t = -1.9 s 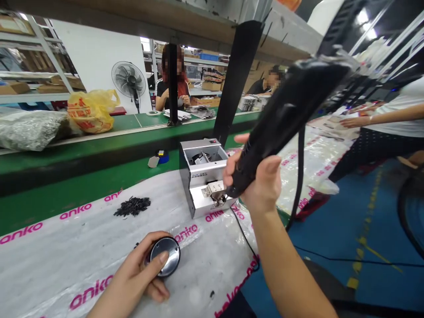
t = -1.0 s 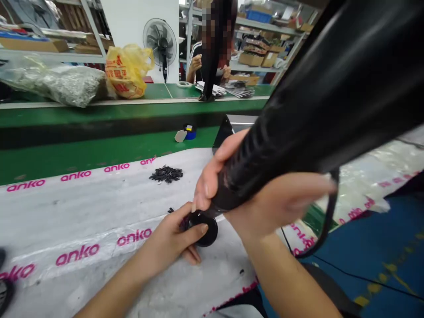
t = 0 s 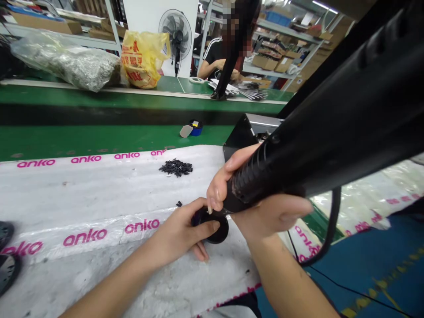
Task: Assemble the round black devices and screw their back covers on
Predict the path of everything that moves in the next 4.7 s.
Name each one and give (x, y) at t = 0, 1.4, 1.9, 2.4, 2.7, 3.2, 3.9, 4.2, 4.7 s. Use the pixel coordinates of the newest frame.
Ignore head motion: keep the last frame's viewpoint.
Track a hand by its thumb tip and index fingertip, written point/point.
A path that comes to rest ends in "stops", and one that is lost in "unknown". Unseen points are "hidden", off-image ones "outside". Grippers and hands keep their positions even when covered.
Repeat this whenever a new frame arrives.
black electric screwdriver: (325, 133) (240, 130) outside hidden (402, 141) (369, 151) outside (402, 156) (320, 186)
round black and blue device: (211, 225) (211, 227) (213, 224) (215, 223) (215, 223) (215, 223) (210, 218) (206, 213) (208, 216)
left hand: (221, 222)/(220, 214) (224, 226)/(216, 217) (211, 237)/(216, 203) (221, 239)/(222, 206) (221, 240)/(224, 207) (220, 236)/(223, 211) (215, 229)/(217, 202) (214, 222)/(215, 199) (215, 221)/(217, 204)

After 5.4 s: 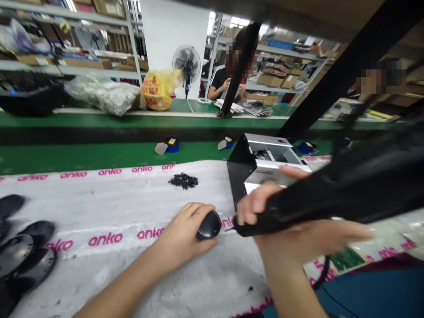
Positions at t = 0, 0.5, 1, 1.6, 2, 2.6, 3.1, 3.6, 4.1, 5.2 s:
black electric screwdriver: (331, 190) (296, 202) (290, 197) (301, 217) stops
round black and blue device: (208, 225) (132, 135) (115, 146) stops
round black and blue device: (172, 146) (172, 146) (206, 156) (210, 234) (212, 232) (215, 229) (212, 222) (211, 223) (211, 224) (202, 222)
left hand: (213, 241)/(218, 215) (141, 140)/(126, 135) (205, 172)/(205, 154) (153, 202)/(160, 202) (192, 190)/(198, 189) (190, 198)/(190, 201) (187, 200)/(188, 199) (185, 202)/(187, 199) (188, 206)/(192, 206) (212, 239)/(210, 200)

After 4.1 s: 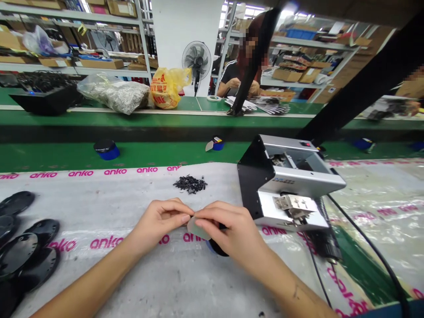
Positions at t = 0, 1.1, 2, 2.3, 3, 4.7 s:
round black and blue device: (217, 240) (211, 232) (211, 232) (210, 230) (206, 233) (199, 240)
left hand: (192, 215)/(196, 215) (218, 253)/(216, 208) (217, 220)/(217, 214) (216, 225)/(221, 221) (213, 240)/(217, 213) unknown
right hand: (199, 220)/(191, 219) (220, 229)/(221, 210) (223, 248)/(223, 226) (220, 242)/(212, 219) (216, 249)/(202, 234) (178, 243)/(171, 235)

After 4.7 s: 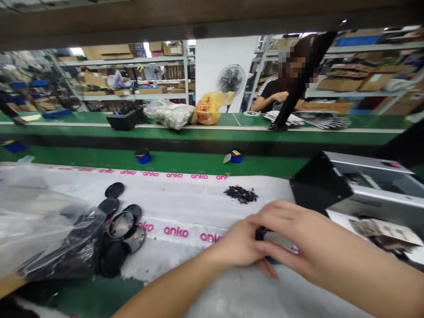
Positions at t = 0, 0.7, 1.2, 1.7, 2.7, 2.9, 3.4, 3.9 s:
round black and blue device: (273, 243) (273, 246) (273, 248) (270, 249) (271, 249) (270, 247) (271, 248) (298, 254)
round black back cover: hidden (148, 204) (317, 264) (313, 257) (275, 249) (274, 246) (273, 248) (300, 255)
right hand: (253, 241)/(244, 233) (158, 212)/(133, 202) (310, 278)/(292, 243) (307, 278)/(308, 237) (275, 270)/(262, 227) (271, 265)/(260, 226) (267, 273)/(257, 225) (423, 238)/outside

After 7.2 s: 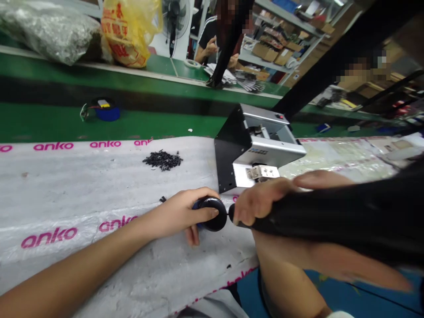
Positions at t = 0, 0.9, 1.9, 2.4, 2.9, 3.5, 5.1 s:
black electric screwdriver: (331, 216) hidden hidden outside hidden hidden hidden
round black and blue device: (211, 214) (205, 210) (208, 209) (208, 211) (207, 215) (208, 215) (197, 200)
round black back cover: (213, 214) (211, 210) (214, 211) (215, 212) (214, 216) (214, 216) (202, 201)
left hand: (221, 212)/(223, 206) (219, 235)/(221, 199) (217, 239)/(222, 209) (215, 234)/(223, 198) (213, 235)/(223, 202) (218, 240)/(225, 201) (215, 227)/(213, 190)

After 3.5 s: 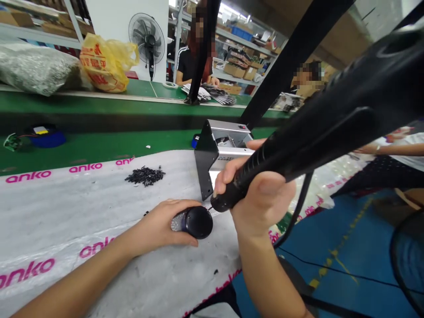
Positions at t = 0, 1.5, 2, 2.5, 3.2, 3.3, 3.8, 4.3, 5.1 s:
black electric screwdriver: (311, 133) hidden (243, 174) (243, 174) (254, 193) stops
round black and blue device: (194, 223) (183, 210) (127, 145) (118, 137) stops
round black and blue device: (196, 141) (196, 141) (196, 141) (191, 167) (179, 233) (179, 240) (171, 239) (164, 226) (148, 207)
round black back cover: (198, 223) (186, 209) (145, 164) (117, 132) stops
left hand: (200, 244)/(205, 206) (197, 232)/(193, 197) (144, 126)/(137, 121) unknown

